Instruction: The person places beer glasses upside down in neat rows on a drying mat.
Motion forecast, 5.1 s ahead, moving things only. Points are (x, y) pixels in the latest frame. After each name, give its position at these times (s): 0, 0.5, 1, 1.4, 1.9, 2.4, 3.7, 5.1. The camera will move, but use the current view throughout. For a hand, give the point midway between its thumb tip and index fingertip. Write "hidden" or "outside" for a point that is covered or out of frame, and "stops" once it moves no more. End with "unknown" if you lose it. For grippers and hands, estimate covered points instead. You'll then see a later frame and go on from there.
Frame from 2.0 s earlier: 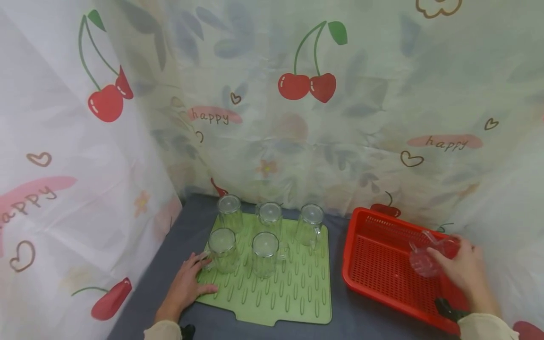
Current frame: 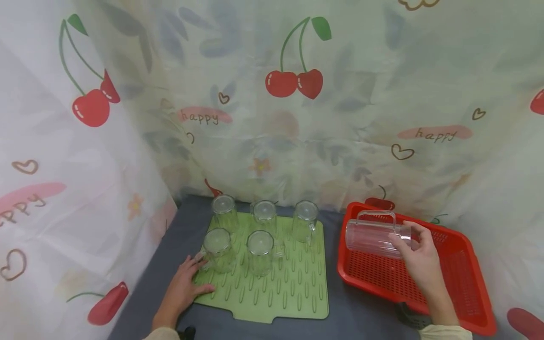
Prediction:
clear glass beer mug: (378, 238) (368, 238) (362, 239) (353, 241) (341, 243) (335, 245) (310, 250) (304, 247)
left hand: (214, 269) (207, 260) (203, 250) (205, 238) (236, 238) (262, 241) (304, 239) (307, 240)
right hand: (392, 226) (382, 227) (376, 228) (367, 230) (354, 233) (349, 234) (331, 237) (331, 242)

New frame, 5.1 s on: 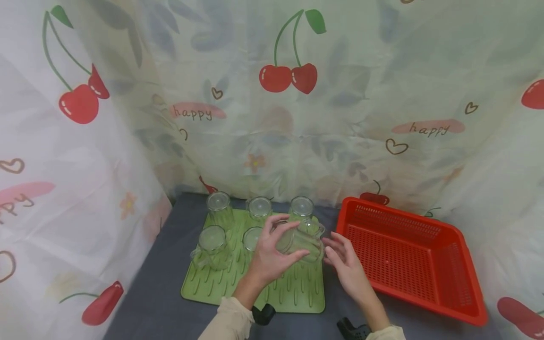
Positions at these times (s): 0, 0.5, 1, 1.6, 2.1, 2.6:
left hand: (303, 236) (309, 235) (315, 241) (315, 241) (316, 244) (317, 246)
right hand: (326, 237) (341, 232) (346, 230) (345, 231) (346, 231) (341, 232)

